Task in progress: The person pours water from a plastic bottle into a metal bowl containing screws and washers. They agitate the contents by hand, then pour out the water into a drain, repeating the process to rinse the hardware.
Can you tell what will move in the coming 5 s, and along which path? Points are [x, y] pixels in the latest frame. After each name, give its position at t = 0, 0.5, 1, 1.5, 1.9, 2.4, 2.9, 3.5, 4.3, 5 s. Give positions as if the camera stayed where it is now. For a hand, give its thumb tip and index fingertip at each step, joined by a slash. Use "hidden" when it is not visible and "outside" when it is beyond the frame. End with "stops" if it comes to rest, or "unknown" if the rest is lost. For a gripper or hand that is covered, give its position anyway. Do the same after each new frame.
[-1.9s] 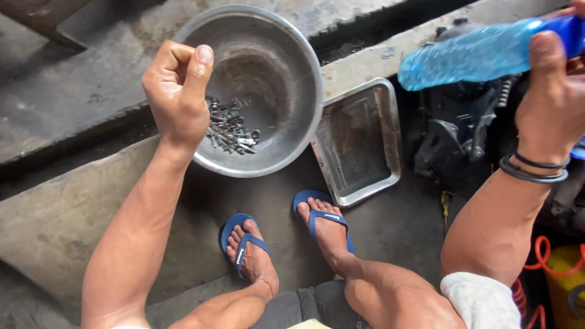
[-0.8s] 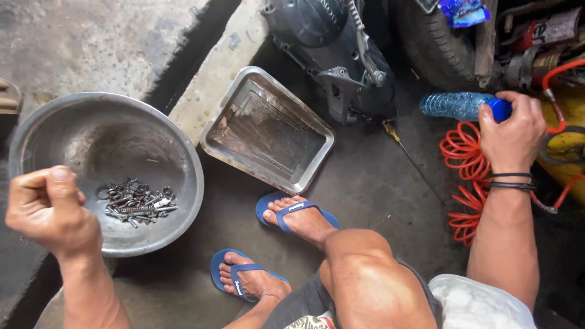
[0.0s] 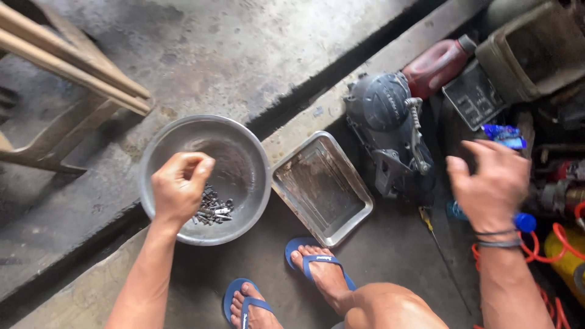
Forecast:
round metal bowl: [206, 180] [208, 180] [211, 129] [221, 115] [220, 124] [207, 154] [209, 161] [213, 143] [214, 141] [214, 138]
pile of screws and washers: [213, 207] [213, 207] [203, 164] [200, 135] [196, 146] [216, 163] [226, 167] [219, 164] [222, 159] [214, 169]
left hand: [208, 160]/[208, 160] [149, 195]/[140, 185] [153, 180]/[148, 177] [123, 179]/[118, 174] [131, 178]/[127, 174] [222, 200]/[194, 151] [237, 197]/[219, 158] [200, 161]/[217, 153] [214, 172]/[215, 146] [201, 159]/[207, 142]
right hand: [451, 161]/[464, 146] [242, 149]/[236, 124] [260, 116]/[246, 90] [268, 101]/[265, 73] [269, 112]/[271, 90] [250, 132]/[246, 114] [247, 142]/[243, 121] [257, 122]/[257, 101] [261, 124]/[264, 103] [258, 120]/[261, 98]

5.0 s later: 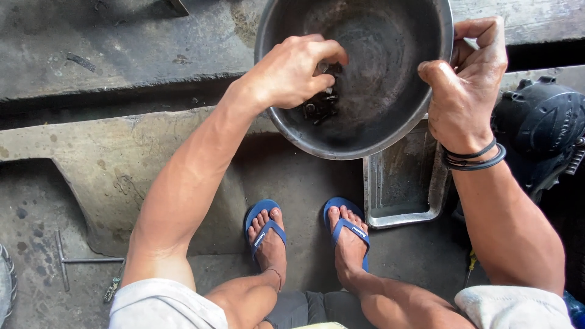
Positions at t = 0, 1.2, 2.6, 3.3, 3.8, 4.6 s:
round metal bowl: [354, 62] [352, 58] [355, 58] [365, 50] [358, 59] [368, 53]
left hand: [326, 77]/[341, 63] [324, 77]/[333, 65] [324, 118]/[330, 61] [319, 71]/[326, 57] [328, 106]/[343, 68] [331, 81]/[342, 56]
right hand: [426, 68]/[454, 42] [427, 66]/[458, 39] [429, 68]/[461, 45] [441, 63]/[475, 38] [432, 71]/[466, 47] [444, 63]/[478, 41]

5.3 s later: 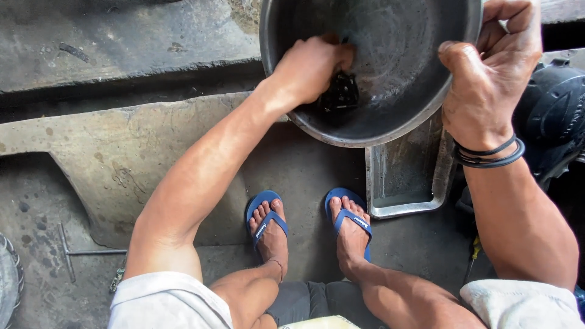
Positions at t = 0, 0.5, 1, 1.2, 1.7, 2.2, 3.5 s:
round metal bowl: [370, 42] [384, 33] [373, 38] [378, 32] [384, 29] [402, 27] [338, 37]
pile of screws and washers: [338, 88] [339, 78] [346, 87] [343, 87] [341, 71] [351, 45] [308, 62]
left hand: [320, 72]/[340, 71] [330, 64]/[342, 28] [334, 68]/[352, 57] [334, 61]/[347, 52] [332, 36]/[344, 30] [285, 16]/[295, 12] [267, 68]/[261, 65]
right hand: [446, 49]/[482, 25] [465, 41]/[506, 20] [450, 51]/[487, 29] [460, 44]/[498, 23] [463, 41]/[499, 21] [479, 35]/[507, 19] outside/[431, 5]

